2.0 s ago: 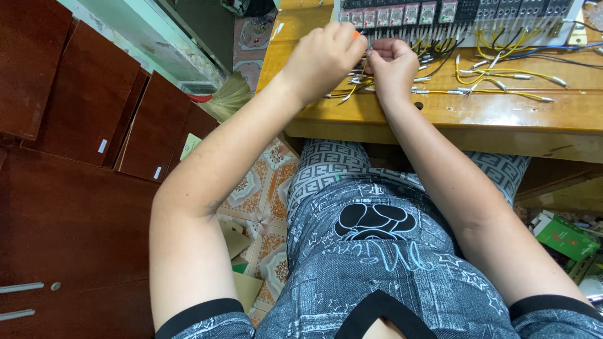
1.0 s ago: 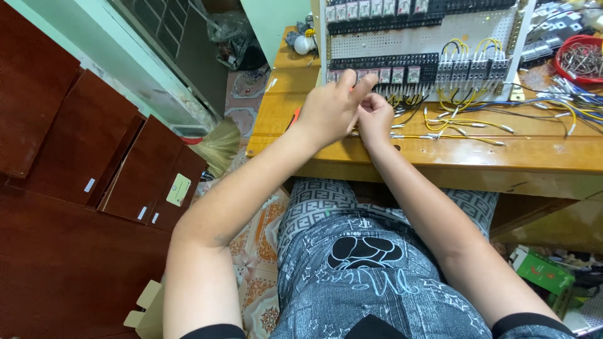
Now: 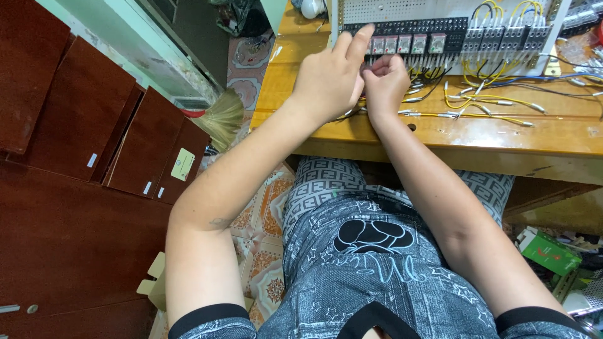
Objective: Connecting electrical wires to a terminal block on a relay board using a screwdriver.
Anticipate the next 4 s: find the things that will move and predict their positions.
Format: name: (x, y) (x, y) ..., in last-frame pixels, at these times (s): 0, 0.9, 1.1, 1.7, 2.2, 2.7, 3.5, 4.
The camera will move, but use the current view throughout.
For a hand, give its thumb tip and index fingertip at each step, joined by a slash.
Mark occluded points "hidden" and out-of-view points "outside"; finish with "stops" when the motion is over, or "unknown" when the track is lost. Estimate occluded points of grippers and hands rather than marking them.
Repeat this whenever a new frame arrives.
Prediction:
orange and blue screwdriver: (363, 62) (357, 60) (359, 62) (359, 61) (358, 61) (333, 64) (338, 108) (337, 110)
left hand: (360, 75)/(368, 27) (356, 71)/(358, 30) (358, 75)/(363, 33) (356, 74)/(361, 34) (366, 69)/(346, 57) (319, 61)/(321, 39) (358, 69)/(357, 76) (356, 69)/(359, 70)
right hand: (367, 70)/(374, 69) (367, 67)/(378, 64) (366, 67)/(376, 62) (366, 69)/(382, 60) (368, 71)/(384, 61) (367, 70)/(383, 63) (372, 71)/(389, 60) (372, 74)/(378, 61)

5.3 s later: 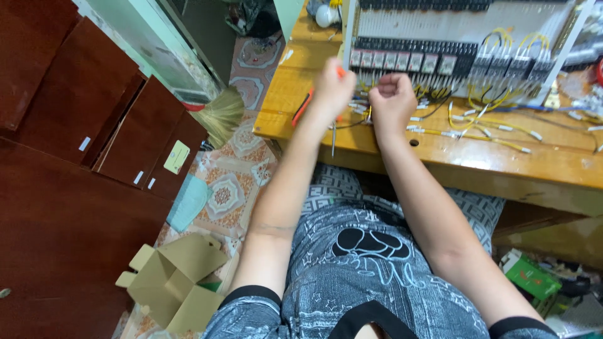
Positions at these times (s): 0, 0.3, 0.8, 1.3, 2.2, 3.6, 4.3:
orange and blue screwdriver: (336, 111) (327, 68) (361, 66) (371, 74) hidden (360, 81) (291, 73)
short yellow wire with white ferrules: (369, 111) hidden hidden hidden hidden (366, 96) hidden
left hand: (348, 75)/(342, 62) (333, 56)/(326, 39) (370, 72)/(368, 53) (375, 86)/(379, 59) (395, 82)/(403, 65) (355, 86)/(354, 75) (275, 84)/(276, 81)
right hand: (378, 91)/(380, 84) (378, 88)/(381, 83) (376, 89)/(381, 84) (375, 88)/(382, 85) (374, 86)/(383, 87) (379, 93)/(379, 85) (354, 84)/(359, 87)

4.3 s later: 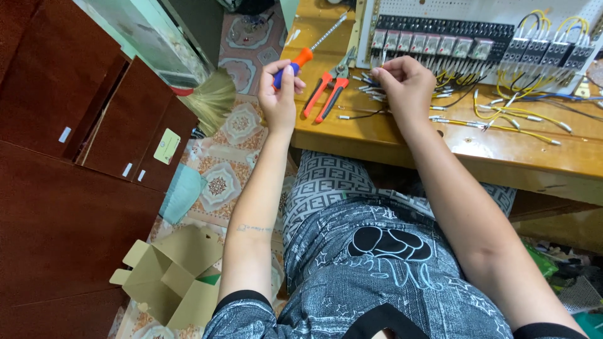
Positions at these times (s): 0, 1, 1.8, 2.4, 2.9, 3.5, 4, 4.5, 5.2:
orange and blue screwdriver: (305, 57) (333, 72) (350, 62) (365, 53) (364, 54) (366, 54) (367, 56) (368, 59) (307, 67)
left hand: (288, 69)/(288, 65) (323, 85)/(318, 78) (367, 64)/(368, 58) (365, 51)/(362, 29) (370, 58)/(362, 32) (371, 56)/(360, 43) (377, 67)/(378, 47) (369, 58)/(355, 54) (279, 76)/(288, 75)

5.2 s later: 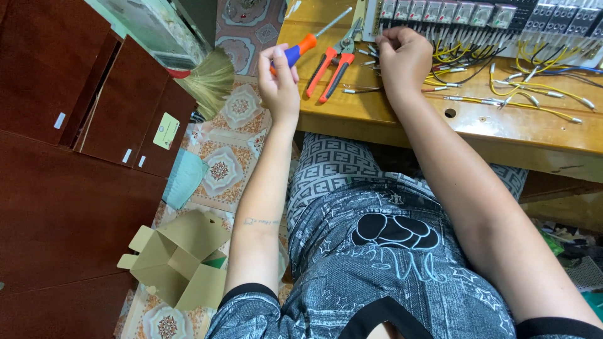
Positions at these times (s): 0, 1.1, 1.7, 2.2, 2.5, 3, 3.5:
orange and blue screwdriver: (308, 42) (367, 32) (387, 22) (387, 27) (391, 28) (285, 21) (277, 26)
left hand: (278, 52)/(288, 51) (369, 57)/(402, 16) (377, 35)/outside (378, 33)/(407, 2) (386, 35)/(404, 6) (261, 34)/(266, 29) (256, 42)/(262, 35)
right hand: (381, 37)/(379, 38) (388, 40)/(384, 42) (375, 41)/(378, 36) (372, 40)/(377, 38) (375, 39)/(380, 39) (372, 43)/(376, 41) (357, 72)/(374, 58)

